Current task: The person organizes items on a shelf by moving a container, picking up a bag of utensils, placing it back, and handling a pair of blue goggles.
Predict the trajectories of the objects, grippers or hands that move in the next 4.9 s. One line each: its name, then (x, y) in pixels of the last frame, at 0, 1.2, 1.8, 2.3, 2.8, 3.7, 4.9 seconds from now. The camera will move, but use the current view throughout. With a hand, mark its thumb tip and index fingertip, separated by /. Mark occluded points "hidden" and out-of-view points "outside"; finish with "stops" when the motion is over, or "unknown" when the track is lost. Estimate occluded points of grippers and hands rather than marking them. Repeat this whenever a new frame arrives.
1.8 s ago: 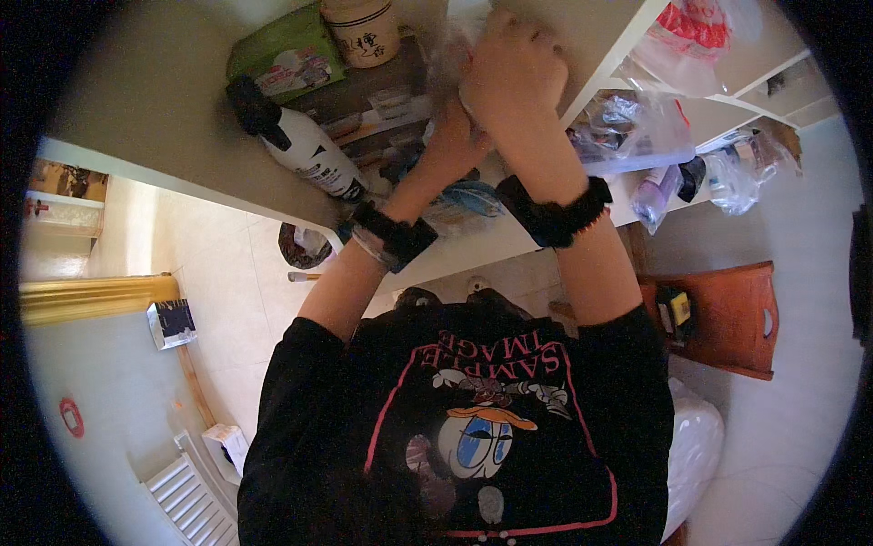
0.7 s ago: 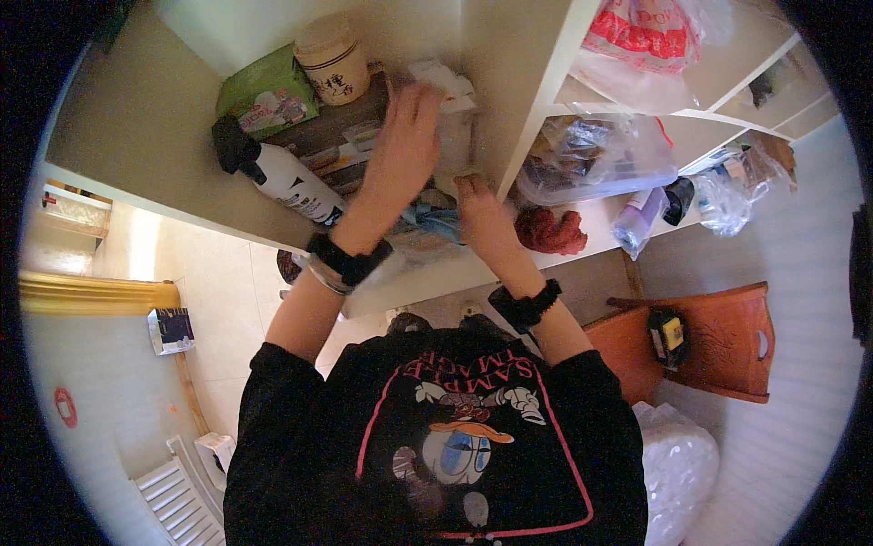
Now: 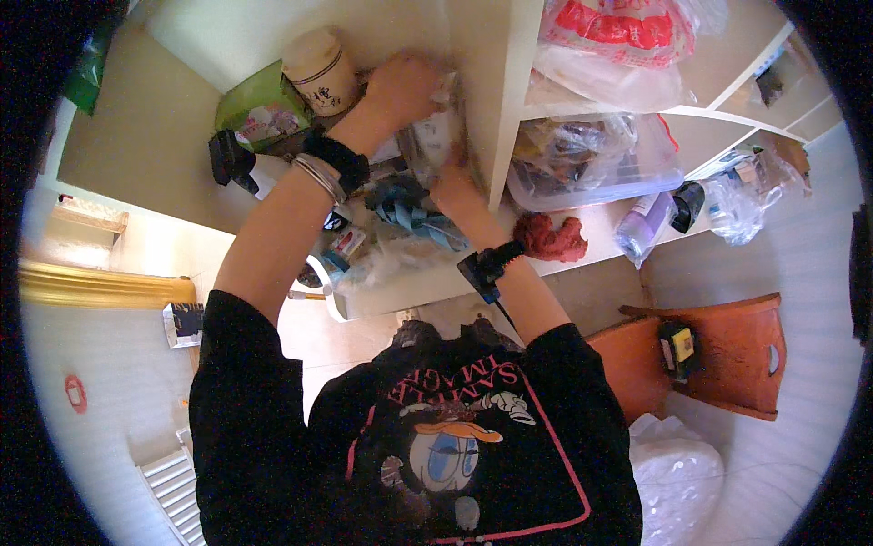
white packet in clear plastic wrap: (436, 130) (431, 113) stops
left hand: (437, 109)/(433, 72) (457, 164)/(438, 153) (453, 175)/(442, 169) (417, 250)/(406, 228) (418, 253)/(403, 237) (452, 178)/(461, 147) (364, 275)/(356, 259)
right hand: (435, 177)/(458, 140) (460, 210)/(458, 185) (463, 229)/(461, 199) (423, 237)/(427, 229) (430, 175)/(440, 159) (455, 215)/(466, 217) (456, 237)/(466, 234)

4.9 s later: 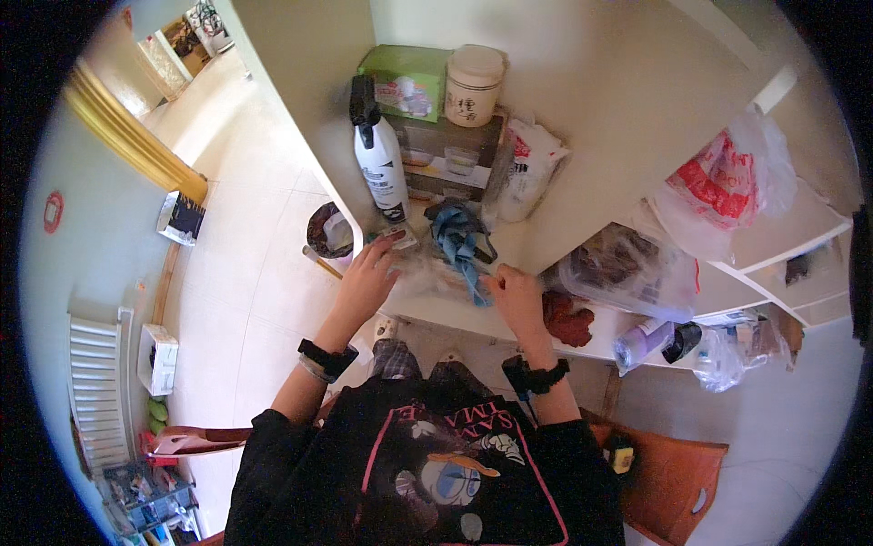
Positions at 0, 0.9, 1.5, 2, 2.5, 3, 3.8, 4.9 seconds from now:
small clear box with red label: (396, 239) (439, 263) (473, 286) (528, 317) hidden hidden hidden hidden
dark teal thread spool: hidden hidden (447, 267) (522, 222) (519, 222) (507, 221) (521, 219) (524, 230)
left hand: (395, 272)/(396, 254) (416, 277)/(437, 233) (449, 296)/(444, 250) (515, 233)/(518, 206) (512, 235)/(512, 208) (500, 237)/(497, 208) (507, 229)/(514, 204) (523, 254)/(520, 222)
right hand: (491, 281)/(499, 283) (477, 283)/(484, 256) (470, 295)/(481, 268) (510, 315)/(515, 294) (517, 328)/(521, 313) (518, 322)/(521, 308) (504, 321)/(504, 311) (514, 326)/(514, 316)

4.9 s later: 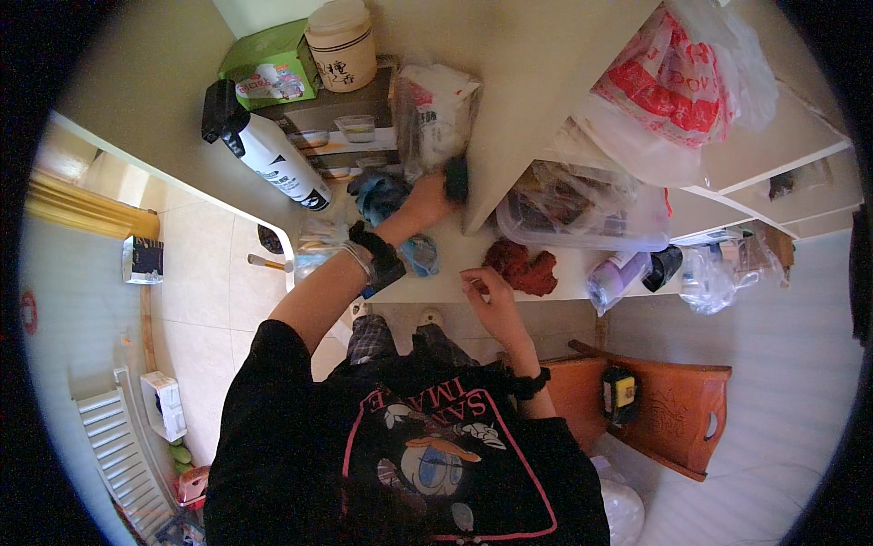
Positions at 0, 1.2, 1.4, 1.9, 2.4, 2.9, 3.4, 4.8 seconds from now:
blue and grey strap bundle: (386, 205) (390, 230) (385, 234) (391, 225) (380, 252) (389, 247) (395, 237) (410, 220)
clear bag of chopsticks: (325, 248) (359, 277) (351, 277) (365, 282) (377, 299) (377, 289) (366, 288) (366, 288)
left hand: (463, 205)/(453, 171) (349, 283)/(356, 251) (350, 285)/(354, 258) (355, 278)/(360, 264) (357, 287)/(375, 241) (359, 277)/(379, 249) (374, 310)/(368, 279) outside
right hand: (467, 287)/(465, 276) (392, 257)/(382, 226) (388, 269)/(379, 239) (406, 267)/(401, 236) (385, 285)/(388, 258) (397, 284)/(393, 250) (417, 285)/(409, 251) (422, 259)/(417, 213)

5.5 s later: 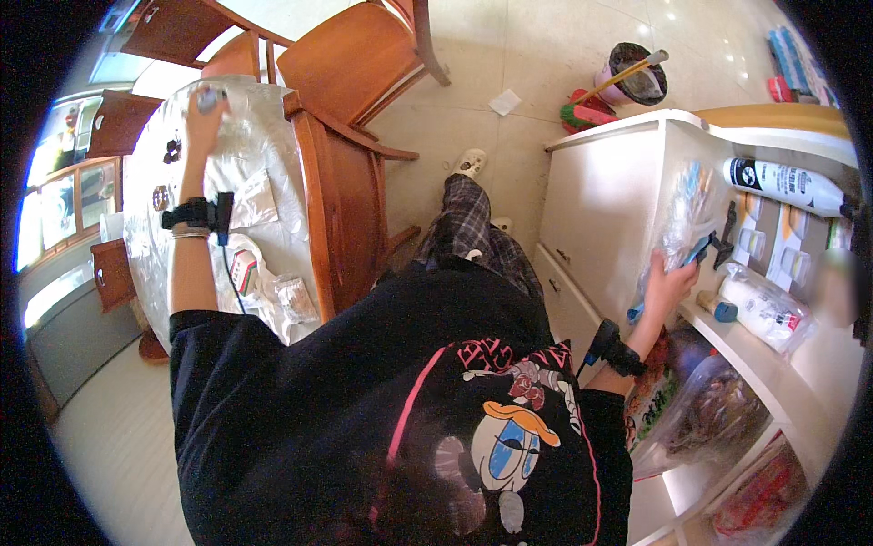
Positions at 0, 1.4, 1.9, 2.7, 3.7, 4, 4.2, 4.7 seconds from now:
blue and grey strap bundle: (693, 254) (689, 236) (675, 225) stops
small jar with metal lid: (207, 101) (713, 161) (748, 261) (739, 281) (724, 287) (722, 285) stops
left hand: (224, 103)/(212, 91) (706, 180)/(723, 160) (733, 256)/(761, 268) (734, 265)/(745, 293) (722, 274)/(721, 298) (711, 273)/(724, 297) (712, 275)/(726, 297) (710, 272)/(730, 286)
right hand: (656, 251)/(696, 258) (636, 245)/(686, 241) (638, 226)/(678, 213) (640, 218)/(680, 214) stops

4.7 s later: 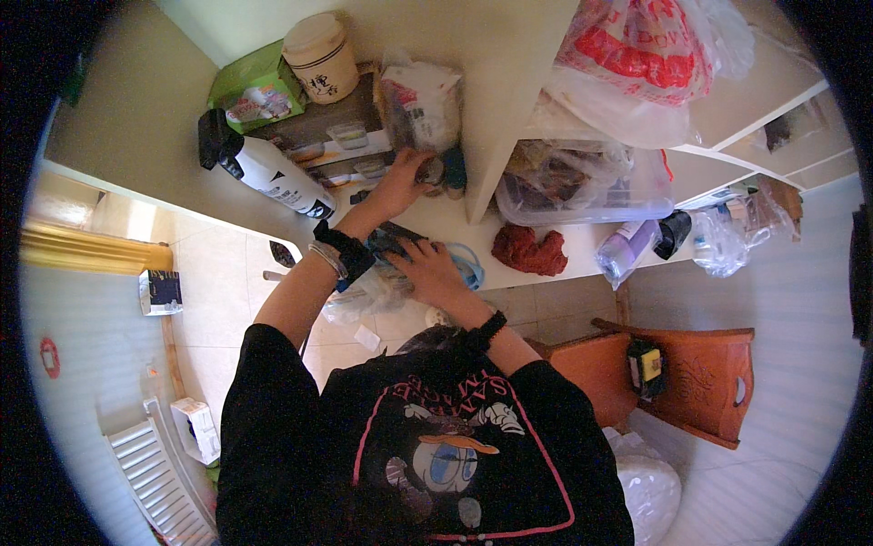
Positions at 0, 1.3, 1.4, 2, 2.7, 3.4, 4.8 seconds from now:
clear bag of chopsticks: (367, 292) (367, 292) (367, 292) (367, 292) (367, 292) (390, 283) (388, 289)
left hand: (427, 187)/(428, 153) (421, 186)/(411, 159) (422, 183)/(414, 155) (427, 182)/(420, 156) (410, 191)/(402, 164) (380, 302)/(374, 260) (373, 297)/(378, 271)
right hand: (408, 288)/(388, 253) (409, 289)/(388, 252) (408, 288)/(389, 251) (406, 289)/(389, 250) (408, 288)/(393, 250) (414, 271)/(406, 229) (413, 229)/(401, 220)

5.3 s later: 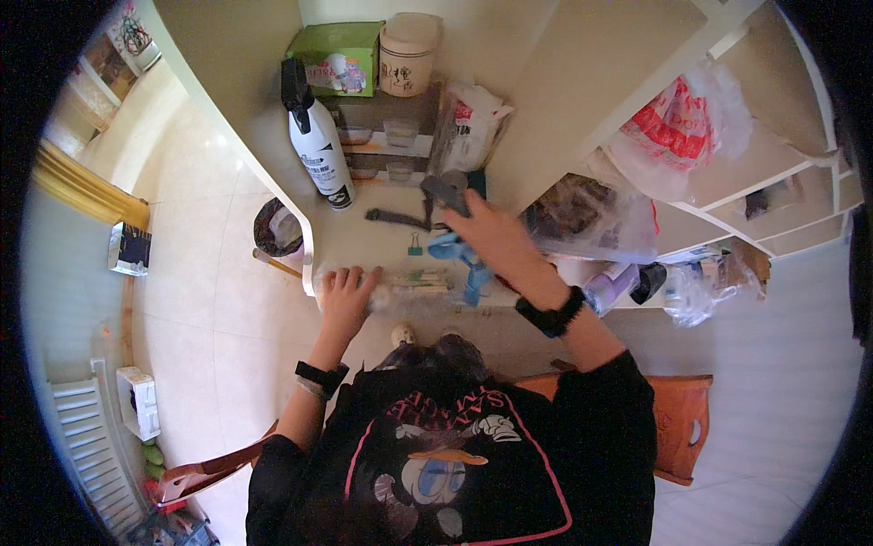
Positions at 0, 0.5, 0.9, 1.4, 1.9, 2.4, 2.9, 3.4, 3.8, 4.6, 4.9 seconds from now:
blue and grey strap bundle: (457, 239) (622, 284) (655, 262) (618, 225) (647, 227) stops
clear bag of chopsticks: (398, 288) (405, 287) (400, 285) (394, 285) (389, 296) (339, 322) (388, 294) (427, 294) (470, 313) (526, 380) (517, 385)
teal binder clip: (415, 248) (415, 248) (415, 248) (415, 248) (415, 248) (407, 252) (533, 253) (659, 258) hidden hidden hidden
left hand: (363, 296)/(376, 269) (360, 296)/(376, 270) (361, 295)/(372, 269) (359, 297)/(363, 267) (342, 307)/(350, 282) (296, 334)/(292, 309) (336, 296)/(343, 273) (374, 287)/(388, 264) (404, 291)/(419, 263) (467, 340)/(501, 333) (467, 342)/(493, 330)
right hand: (469, 228)/(450, 211) (630, 282)/(637, 263) (674, 244)/(676, 228) (647, 188)/(652, 177) (606, 273)/(609, 259) (410, 265)/(409, 253) (432, 288)/(432, 270) (647, 258)/(656, 249) (590, 291)/(598, 288) (498, 313)/(495, 316) (494, 337)/(484, 323)

